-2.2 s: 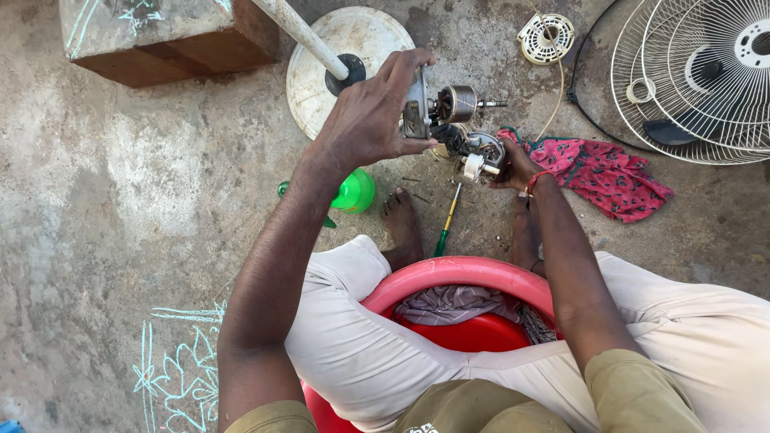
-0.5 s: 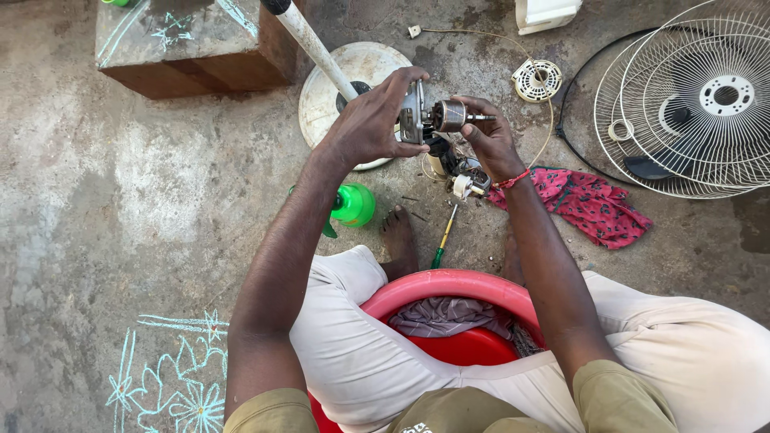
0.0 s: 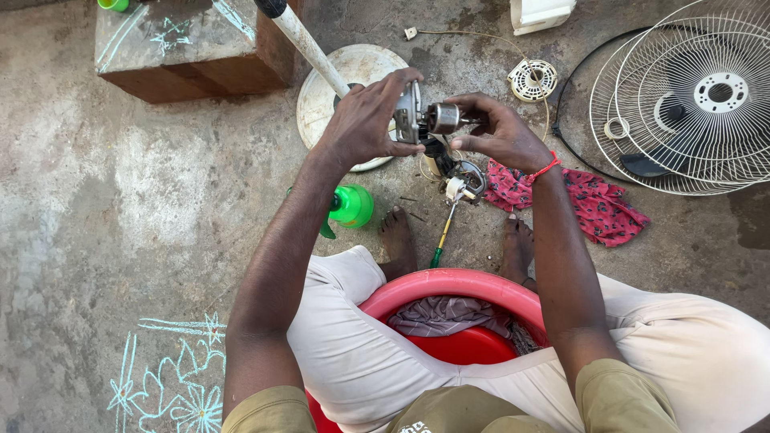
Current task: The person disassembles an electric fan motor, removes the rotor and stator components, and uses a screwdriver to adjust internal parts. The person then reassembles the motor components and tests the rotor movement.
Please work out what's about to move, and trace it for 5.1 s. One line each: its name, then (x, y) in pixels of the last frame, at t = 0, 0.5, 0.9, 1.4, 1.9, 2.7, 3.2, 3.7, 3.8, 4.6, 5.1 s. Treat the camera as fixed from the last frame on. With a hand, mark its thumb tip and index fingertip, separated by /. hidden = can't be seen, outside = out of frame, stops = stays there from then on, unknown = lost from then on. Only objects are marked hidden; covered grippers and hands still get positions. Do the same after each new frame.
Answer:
metal fan motor housing with rotor: (423, 117) (414, 116) (418, 114) (415, 114) (413, 117) (401, 121) (396, 117) (400, 118) stops
motor stator with white gearbox: (463, 183) (458, 188) (456, 187) (455, 190) (451, 192) (436, 199) (395, 184) (397, 183) (397, 183) (400, 181) (397, 175)
black fan neck column: (437, 154) (429, 156) (431, 153) (431, 154) (431, 155) (435, 165) (429, 170) stops
left hand: (424, 164)/(415, 77) (416, 165)/(404, 79) (418, 160)/(410, 76) (420, 158)/(412, 77) (418, 160)/(410, 80) (400, 161)/(402, 85) (394, 160)/(392, 87) (403, 162)/(398, 85) stops
right hand: (454, 140)/(453, 104) (463, 127)/(460, 111) (459, 123)/(468, 105) (455, 126)/(454, 106) (451, 129)/(451, 110) (430, 144)/(439, 118) (428, 142)/(432, 106) (436, 135)/(440, 110) stops

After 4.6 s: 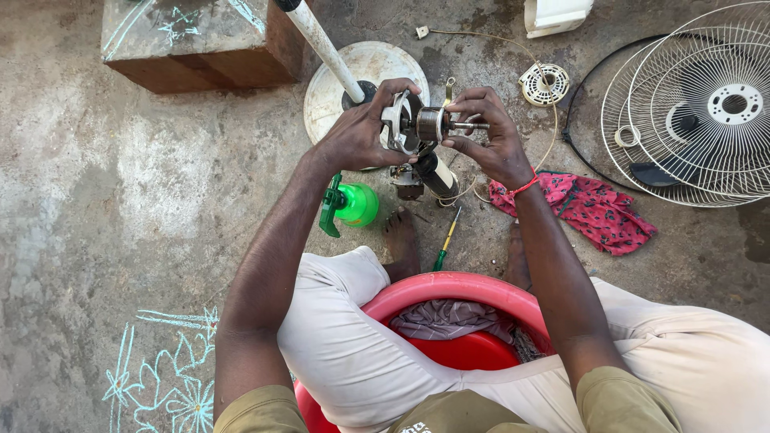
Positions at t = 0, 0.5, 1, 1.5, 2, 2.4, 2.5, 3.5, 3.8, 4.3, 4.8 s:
metal fan motor housing with rotor: (414, 123) (413, 122) (417, 124) (415, 122) (416, 121) (420, 122) (421, 122) (449, 123) stops
left hand: (411, 165)/(411, 87) (414, 166)/(410, 87) (416, 168)/(414, 90) (417, 167)/(412, 86) (415, 165)/(409, 86) (421, 165)/(413, 87) (424, 165)/(415, 88) (452, 161)/(438, 86) (452, 161)/(437, 85) (448, 162)/(431, 84) (444, 167)/(434, 85)
right hand: (442, 148)/(449, 110) (445, 143)/(450, 112) (463, 130)/(461, 135) (445, 141)/(452, 115) (443, 145)/(454, 123) (463, 133)/(468, 117) (465, 132)/(468, 117) (472, 149)/(473, 102) (475, 149)/(477, 106) (506, 116)/(501, 106) (507, 103)/(502, 129)

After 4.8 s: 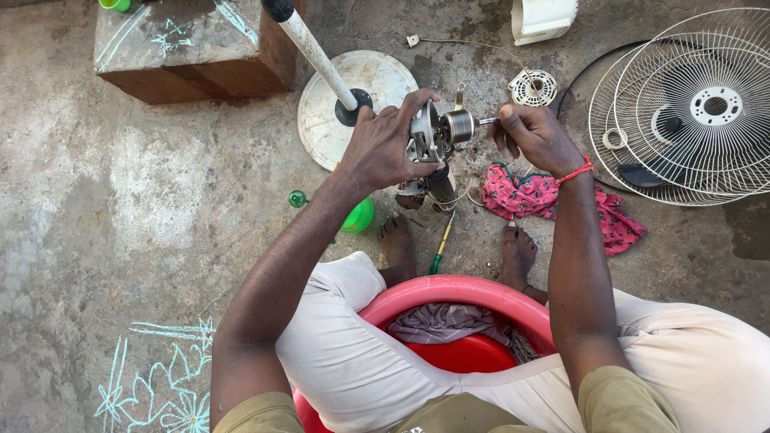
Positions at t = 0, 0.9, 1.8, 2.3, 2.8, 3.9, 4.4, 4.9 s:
metal fan motor housing with rotor: (439, 129) (437, 130) (444, 130) (435, 134) (422, 132) (418, 120) (423, 112) (427, 110)
motor stator with white gearbox: (411, 194) (406, 190) (412, 193) (411, 186) (411, 181) (403, 179) (405, 175) (410, 173)
left hand: (441, 173)/(430, 94) (435, 168)/(428, 90) (448, 172)/(439, 93) (435, 181)/(435, 94) (419, 178)/(423, 93) (423, 167)/(409, 77) (422, 160)/(405, 79) (428, 165)/(404, 72)
right hand: (501, 111)/(497, 136) (490, 129)/(487, 130) (496, 121)/(499, 120) (484, 146)/(483, 126) (466, 140)/(473, 138) (452, 151)/(454, 119) (422, 160)/(433, 127) (424, 159)/(439, 123)

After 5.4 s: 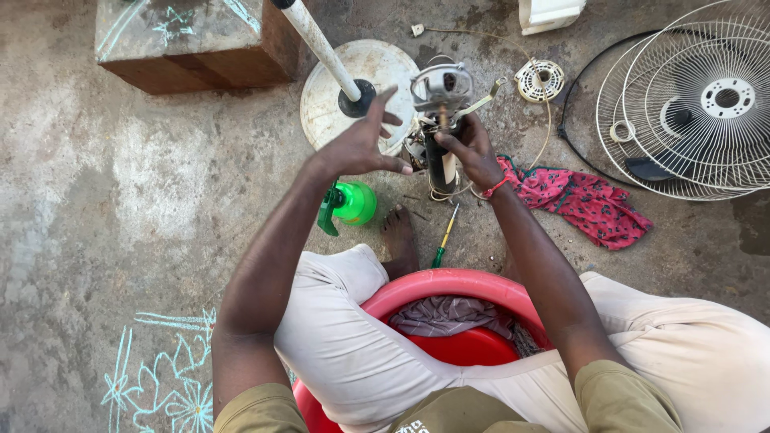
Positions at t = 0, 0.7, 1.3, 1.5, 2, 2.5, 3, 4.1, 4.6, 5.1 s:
metal fan motor housing with rotor: (440, 89) (449, 88) (479, 67) (482, 56) (464, 48) (427, 91) (451, 92) (427, 119) (436, 122) (443, 118)
motor stator with white gearbox: (416, 147) (420, 151) (415, 142) (417, 141) (422, 138) (415, 153) (436, 159) (442, 157) stops
black fan neck column: (440, 162) (442, 171) (446, 160) (452, 164) (488, 172) (544, 170) (538, 170) (528, 171) (479, 143) (492, 143)
left hand: (411, 175)/(390, 88) (421, 144)/(425, 129) (407, 134)/(417, 127) (407, 134)/(419, 127) (408, 134)/(417, 130) (402, 149)/(411, 145) (430, 157)/(436, 156) (422, 149)/(413, 128) (425, 147)/(421, 138) (418, 140)/(426, 145)
right hand: (438, 138)/(442, 112) (456, 135)/(453, 107) (449, 133)/(445, 120) (442, 127)/(447, 123) (456, 124)/(465, 123) (460, 140)/(478, 125) (472, 144)/(497, 125) (456, 159)/(474, 141) (464, 161)/(474, 143) (475, 160)/(482, 140)

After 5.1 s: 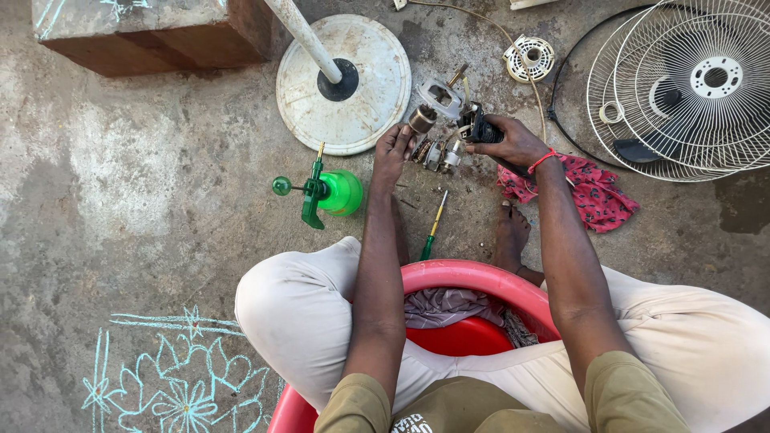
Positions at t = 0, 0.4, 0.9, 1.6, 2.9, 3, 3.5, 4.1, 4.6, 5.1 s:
metal fan motor housing with rotor: (436, 105) (439, 102) (444, 98) (442, 97) (450, 89) (449, 88) (448, 91) (450, 94) (450, 107) (454, 107)
black fan neck column: (486, 132) (507, 148) (515, 161) (514, 161) (514, 159) (514, 159) (514, 158) (511, 158) (517, 169) (517, 172)
left hand: (409, 127)/(416, 133) (416, 138)/(426, 140) (436, 130)/(424, 128) (418, 127)/(424, 127) (421, 131)/(420, 122) (421, 131)/(423, 123) (424, 129)/(426, 119) (447, 118)/(431, 103) (448, 133)/(434, 102) (456, 134)/(439, 100)
right hand: (469, 151)/(475, 128) (478, 144)/(485, 118) (485, 141)/(486, 127) (484, 139)/(483, 126) (487, 136)/(488, 118) (486, 137)/(488, 117) (484, 137)/(487, 117) (503, 107)/(487, 130) (507, 102)/(499, 83) (508, 95)/(510, 91)

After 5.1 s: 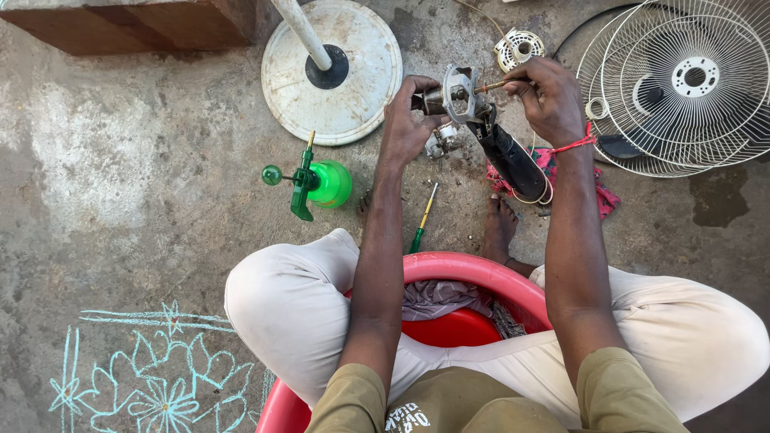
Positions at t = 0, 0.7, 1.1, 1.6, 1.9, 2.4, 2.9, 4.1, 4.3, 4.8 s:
metal fan motor housing with rotor: (452, 95) (449, 94) (445, 95) (447, 91) (454, 93) (452, 80) (462, 80) (453, 84) (440, 91) (434, 100)
motor stator with white gearbox: (443, 140) (443, 140) (443, 140) (443, 140) (443, 140) (442, 130) (448, 132) (454, 137) (444, 150) (443, 157)
black fan neck column: (513, 161) (501, 160) (500, 162) (497, 157) (504, 160) (488, 148) (484, 129) (482, 128) (471, 133) (461, 139)
green and yellow screwdriver: (423, 220) (423, 220) (423, 220) (423, 220) (423, 220) (423, 220) (423, 220) (382, 170) (365, 150) (421, 147)
left hand: (454, 122)/(437, 87) (448, 121)/(434, 79) (442, 118)/(429, 81) (435, 113)/(434, 73) (446, 116)/(442, 79) (447, 109)/(439, 67) (459, 109)/(437, 64) (405, 161)/(399, 180) (408, 150)/(371, 140) (428, 212)/(424, 167)
right hand: (506, 83)/(508, 80) (507, 91)/(512, 86) (478, 104)/(480, 89) (480, 94)/(485, 88) (495, 90)/(492, 88) (483, 78)/(493, 68) (493, 73)/(498, 69) (485, 78)/(491, 74) (472, 83)/(480, 75) (460, 93)/(466, 87)

